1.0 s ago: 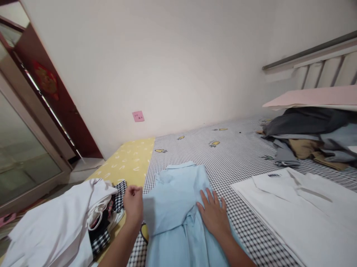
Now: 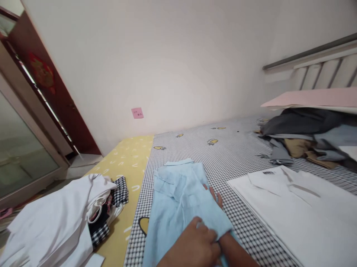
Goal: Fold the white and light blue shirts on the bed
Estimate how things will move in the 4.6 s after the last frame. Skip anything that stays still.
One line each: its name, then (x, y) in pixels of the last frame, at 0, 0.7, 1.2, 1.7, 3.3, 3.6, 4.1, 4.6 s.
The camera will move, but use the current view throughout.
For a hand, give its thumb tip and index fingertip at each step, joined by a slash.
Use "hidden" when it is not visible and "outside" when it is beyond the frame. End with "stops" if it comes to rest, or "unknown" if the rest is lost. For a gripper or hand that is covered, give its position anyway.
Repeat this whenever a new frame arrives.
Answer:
light blue collared shirt: (184, 211) (184, 208) (179, 210) (182, 212) (195, 244) outside outside outside
left hand: (225, 265)/(216, 252) (196, 201)/(198, 197) (113, 184)/(107, 187) (142, 166)/(133, 174) (182, 206)/(181, 193) outside outside outside
right hand: (200, 204)/(199, 190) (199, 201)/(198, 188) (197, 198)/(199, 186) (197, 198)/(199, 187) (203, 193)/(202, 181) outside/(243, 256) outside outside

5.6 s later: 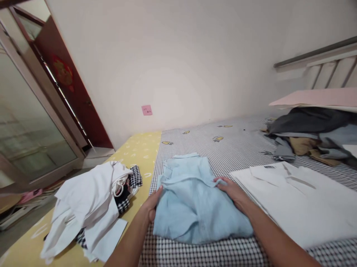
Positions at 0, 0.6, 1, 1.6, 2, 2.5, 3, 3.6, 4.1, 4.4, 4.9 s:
left hand: (164, 186)/(168, 191) (168, 213)/(167, 208) (166, 207)/(166, 206) (171, 194)/(175, 197) (172, 194)/(170, 195) unknown
right hand: (216, 188)/(214, 184) (199, 204)/(193, 189) (200, 179)/(199, 182) (228, 186)/(229, 186) (221, 180)/(221, 181) (218, 176)/(218, 179) (198, 187)/(195, 181) (203, 181)/(198, 179) (202, 194)/(202, 192) (207, 187)/(208, 190) (194, 193)/(193, 182)

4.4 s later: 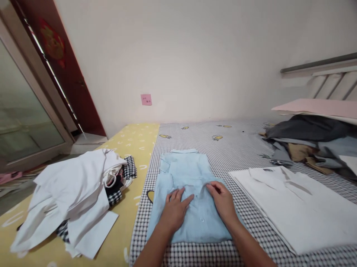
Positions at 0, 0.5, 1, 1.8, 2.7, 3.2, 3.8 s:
light blue collared shirt: (189, 196) (186, 194) (188, 197) (187, 196) (182, 192) (182, 189) (180, 189)
left hand: (185, 205)/(192, 195) (179, 199)/(185, 192) (153, 223)/(160, 210) (157, 226)/(164, 211) (151, 167)/(160, 175) (153, 181)/(154, 179) (153, 182)/(155, 181)
right hand: (207, 183)/(207, 187) (191, 189)/(190, 177) (240, 220)/(226, 203) (233, 224)/(219, 220) unknown

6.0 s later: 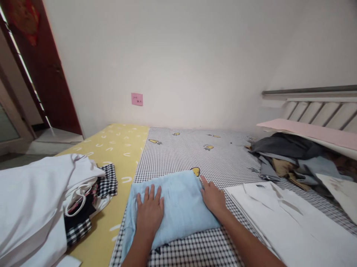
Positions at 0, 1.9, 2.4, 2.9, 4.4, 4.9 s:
light blue collared shirt: (170, 208) (167, 203) (185, 212) (193, 235) (200, 244) (202, 234)
right hand: (203, 188)/(202, 176) (163, 195)/(162, 192) (198, 225)/(194, 209) outside (211, 234)/(208, 217) (211, 234)/(208, 217)

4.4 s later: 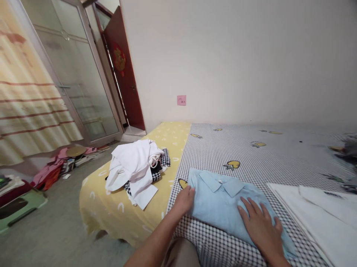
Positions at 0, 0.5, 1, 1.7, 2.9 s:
light blue collared shirt: (229, 206) (232, 202) (234, 203) (227, 204) (235, 201)
left hand: (192, 189)/(193, 189) (203, 190)/(203, 190) (217, 206)/(208, 185) (216, 219)/(221, 218) (185, 194)/(187, 197)
right hand: (241, 207)/(242, 198) (241, 208)/(242, 199) (242, 207)/(242, 199) (203, 179)/(193, 176) (189, 192)/(186, 192)

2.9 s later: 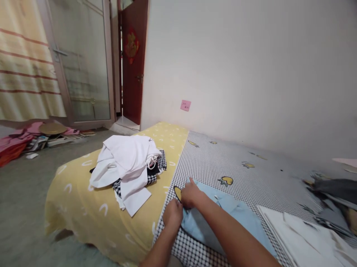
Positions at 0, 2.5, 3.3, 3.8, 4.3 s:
light blue collared shirt: (229, 219) (210, 214) (211, 213) (209, 209) (210, 210)
left hand: (179, 203)/(180, 207) (189, 196)/(186, 184) (191, 197)/(189, 185) (187, 196)/(187, 185) (189, 194)/(186, 184)
right hand: (184, 202)/(180, 201) outside (248, 223)/(251, 227) (244, 218)/(241, 217) (275, 231)/(261, 224)

